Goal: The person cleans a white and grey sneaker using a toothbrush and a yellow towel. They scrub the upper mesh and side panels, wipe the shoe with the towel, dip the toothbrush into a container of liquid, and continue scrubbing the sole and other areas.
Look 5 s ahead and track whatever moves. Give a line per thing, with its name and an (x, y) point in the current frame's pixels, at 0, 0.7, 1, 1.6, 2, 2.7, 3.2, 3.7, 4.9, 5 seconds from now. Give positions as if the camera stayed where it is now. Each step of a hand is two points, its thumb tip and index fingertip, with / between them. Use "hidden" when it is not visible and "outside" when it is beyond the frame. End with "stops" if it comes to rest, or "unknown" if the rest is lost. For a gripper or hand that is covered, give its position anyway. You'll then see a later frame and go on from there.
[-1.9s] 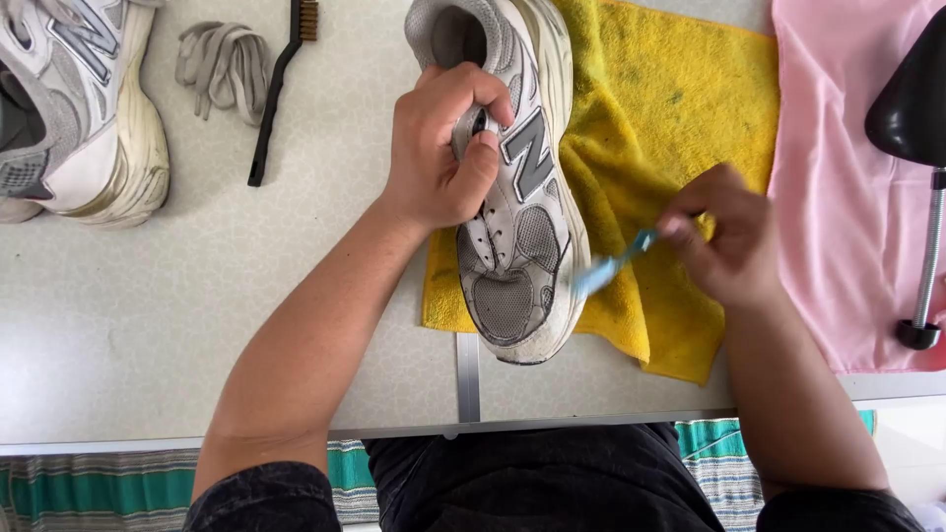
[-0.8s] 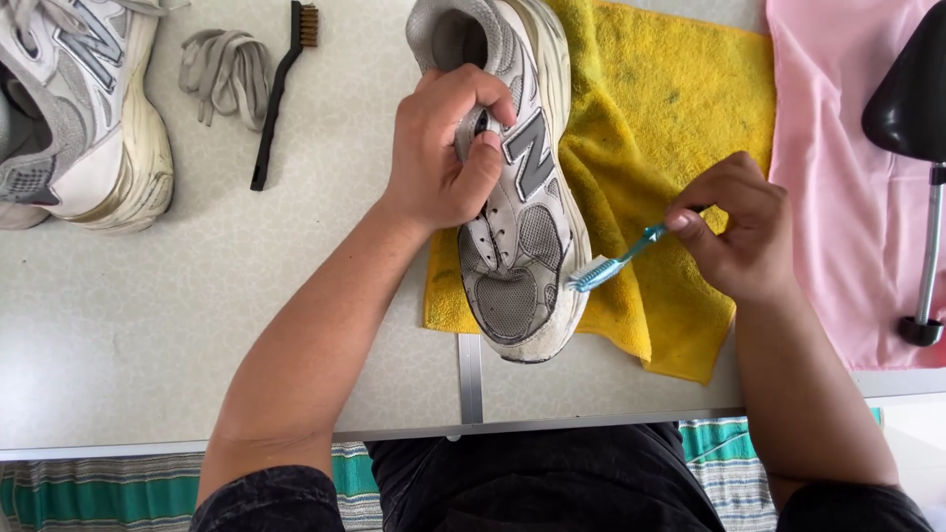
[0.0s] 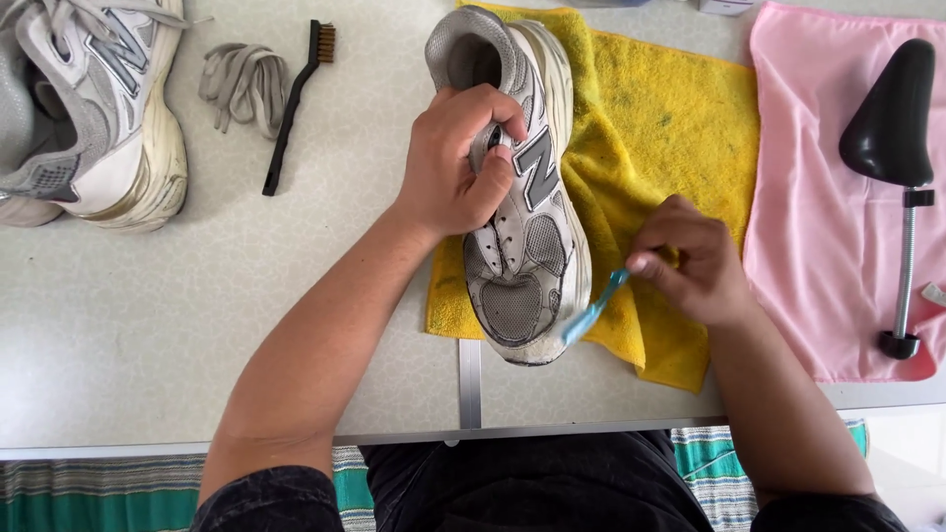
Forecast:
white and grey unlaced sneaker: (520, 192) (522, 192) (531, 191) (532, 196) (531, 197) (529, 200) (505, 209) (503, 182) (511, 182) (513, 179)
blue-green toothbrush: (613, 284) (624, 255) (623, 262) (617, 284) (619, 280) (618, 297) (664, 242) (673, 229) (657, 252) (627, 266)
left hand: (507, 147)/(520, 139) (500, 141)/(517, 137) (497, 150)/(537, 111) (535, 137)/(532, 108) (533, 137)/(531, 107) (537, 137)/(535, 106) (511, 103)/(494, 105) (504, 96)/(464, 74) (509, 109)/(465, 83) (506, 111)/(465, 90)
right hand: (631, 267)/(628, 266) (649, 238)/(643, 241) (642, 243)/(639, 244) (636, 264)/(635, 259) (636, 263)/(638, 260) (633, 278)/(636, 273) (682, 221)/(685, 225) (695, 210)/(709, 214) (669, 237)/(688, 235) (639, 249)/(663, 241)

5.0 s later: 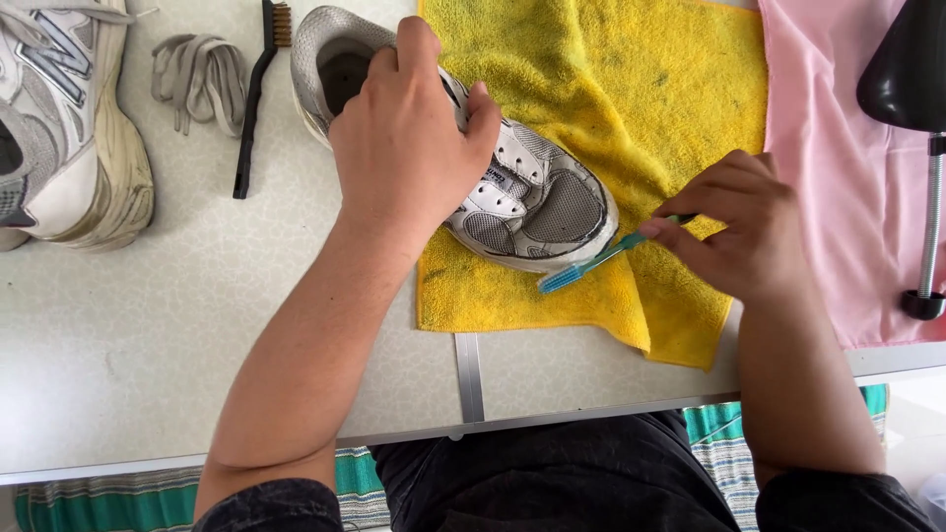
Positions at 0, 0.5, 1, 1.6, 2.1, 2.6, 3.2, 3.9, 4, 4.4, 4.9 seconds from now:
white and grey unlaced sneaker: (491, 163) (490, 164) (495, 169) (495, 177) (507, 196) (508, 196) (511, 193) (514, 191) (518, 189) (512, 185) (514, 183)
blue-green toothbrush: (624, 244) (672, 211) (673, 222) (660, 231) (632, 253) (645, 213) (650, 236) (656, 238) (658, 208) (647, 235) (637, 251)
left hand: (475, 87)/(427, 67) (475, 87)/(427, 67) (478, 87)/(424, 60) (478, 98)/(464, 74) (510, 114)/(510, 87) (508, 121)/(513, 89) (508, 122)/(514, 86) (508, 121)/(514, 90) stops
right hand: (635, 225)/(661, 214) (694, 183)/(724, 188) (691, 199)/(723, 201) (673, 212)/(687, 207) (650, 236)/(652, 230) (662, 196)/(673, 189) (668, 221)/(670, 213) (674, 225)/(678, 211) (675, 190)/(691, 186) (670, 223)/(671, 204) (657, 236)/(655, 227)

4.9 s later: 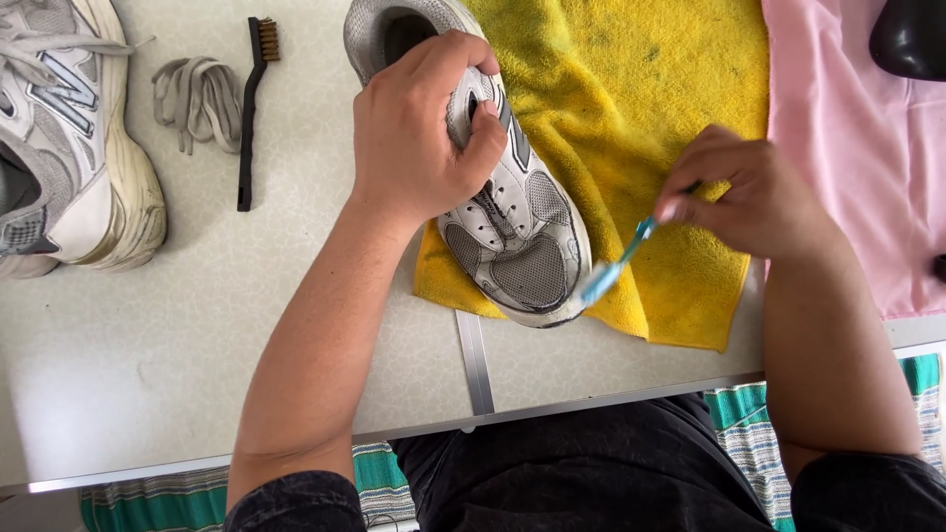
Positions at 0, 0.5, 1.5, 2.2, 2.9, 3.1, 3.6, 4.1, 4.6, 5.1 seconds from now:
white and grey unlaced sneaker: (500, 174) (499, 178) (475, 169) (484, 173) (478, 171) (477, 173) (477, 170) (476, 178) (462, 172) (466, 161)
blue-green toothbrush: (641, 233) (648, 191) (631, 234) (625, 195) (626, 200) (620, 204) (615, 237) (638, 246) (650, 217) (657, 231)
left hand: (486, 107)/(488, 77) (488, 109)/(490, 76) (444, 100)/(461, 76) (461, 106)/(475, 80) (454, 105)/(464, 76) (449, 106)/(462, 76) (447, 106)/(461, 76) (445, 111)/(461, 79) (422, 85)/(406, 65) (418, 82)/(399, 60)
right hand: (660, 217)/(659, 208) (668, 175)/(675, 161) (653, 222)/(653, 209) (644, 178)/(649, 176) (646, 184)/(652, 177) (645, 189)/(647, 182) (632, 223)/(632, 213) (655, 237)/(660, 212) (667, 197)/(684, 187) (670, 214)/(694, 197)

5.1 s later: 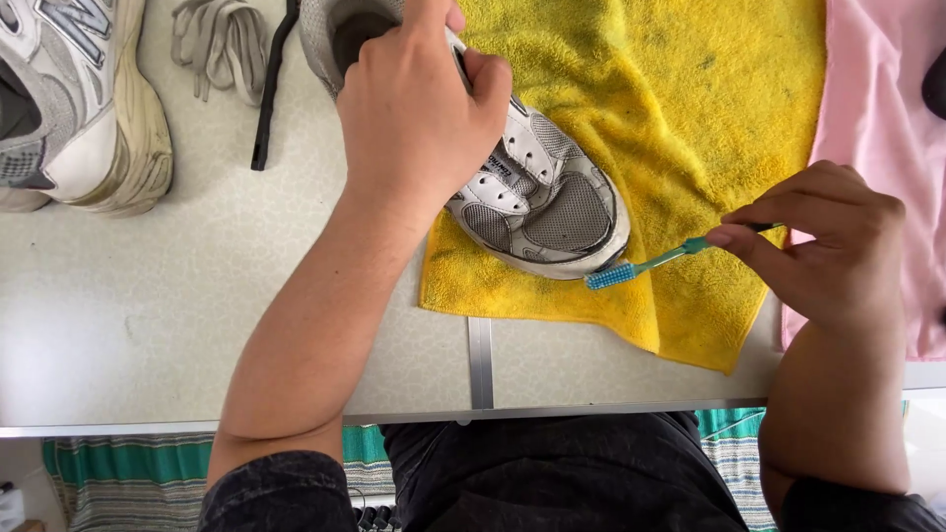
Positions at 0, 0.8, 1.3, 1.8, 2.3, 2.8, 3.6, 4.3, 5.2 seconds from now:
white and grey unlaced sneaker: (506, 151) (503, 143) (509, 141) (506, 145) (497, 150) (502, 147) (501, 142) (480, 164) (522, 195)
blue-green toothbrush: (686, 248) (615, 284) (686, 282) (738, 13) outside outside outside outside outside
yellow towel: (636, 160) (636, 160) (636, 160) (636, 160) (636, 160) (636, 160) (636, 160) (636, 160) (635, 119)
left hand: (469, 59)/(453, 32) (466, 59)/(432, 12) (467, 56)/(442, 46) (478, 54)/(441, 29) (472, 72)/(442, 39) (471, 71)/(444, 39) (471, 69)/(446, 35) (477, 68)/(466, 39) (532, 109)/(529, 63)
right hand: (703, 234)/(731, 219) (677, 308)/(675, 304) (755, 299)/(763, 296) (767, 85)/(782, 46) outside outside outside (757, 252)/(797, 261) (613, 315)/(607, 215)

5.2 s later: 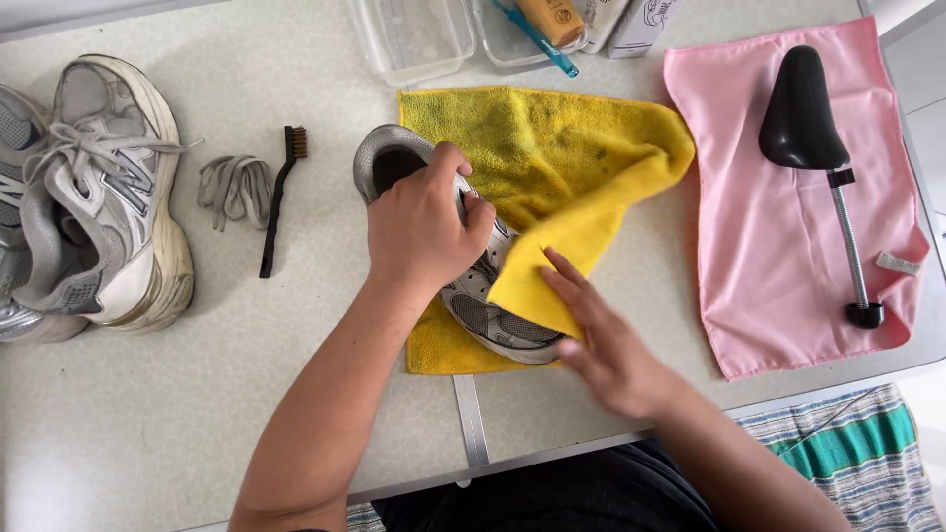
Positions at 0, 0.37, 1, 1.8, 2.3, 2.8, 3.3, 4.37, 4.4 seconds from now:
white and grey unlaced sneaker: (476, 266) (480, 268) (489, 262) (452, 211) (464, 206) (473, 207) (461, 201) stops
yellow towel: (544, 199) (545, 201) (552, 215) (539, 280) (531, 216) (545, 236) (529, 237) (597, 232) (603, 234)
left hand: (471, 204)/(463, 173) (479, 199)/(470, 173) (480, 185)/(462, 168) (424, 169)/(402, 149) (442, 174)/(396, 133) (446, 175)/(400, 137) (439, 168)/(394, 133) (431, 165)/(396, 156) (431, 165)/(396, 157)
right hand: (562, 346)/(544, 271) (531, 328)/(551, 271) (587, 399)/(575, 362) (568, 315)/(559, 300) (494, 265)/(551, 161) (582, 189)/(585, 179) (490, 277)/(533, 182) (654, 366)/(682, 335) (663, 370)/(692, 340)

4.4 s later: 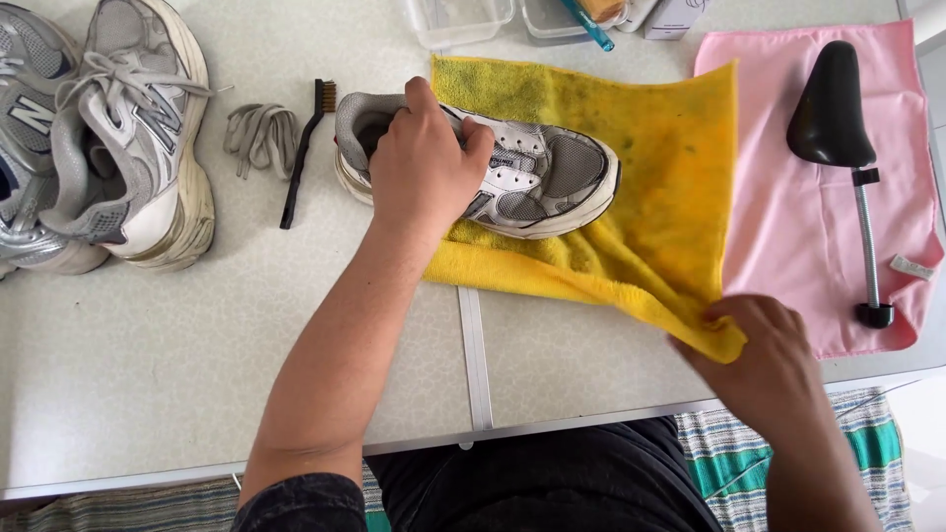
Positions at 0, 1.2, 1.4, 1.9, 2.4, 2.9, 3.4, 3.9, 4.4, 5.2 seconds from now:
white and grey unlaced sneaker: (491, 170) (494, 200) (487, 202) (370, 176) (370, 183) (452, 224) (472, 219) (520, 309) (553, 264) (572, 257)
yellow towel: (633, 204) (603, 212) (612, 227) (582, 229) (550, 249) (498, 247) stops
left hand: (465, 124)/(431, 114) (434, 144)/(447, 140) (442, 129)/(442, 129) (277, 118)/(290, 96) (290, 133)/(310, 120) (402, 152)/(412, 165) (434, 130)/(446, 133) (515, 252)/(514, 257) (489, 237)/(525, 178) (533, 93)/(538, 78)
right hand: (674, 349)/(706, 322) (597, 333)/(604, 287) (537, 353)/(542, 299) (474, 369)/(470, 298) (489, 204)/(485, 163) (576, 96)/(523, 102) (521, 373)/(488, 279) (730, 282)/(696, 138) (684, 252)/(662, 215) (626, 354)/(631, 312)

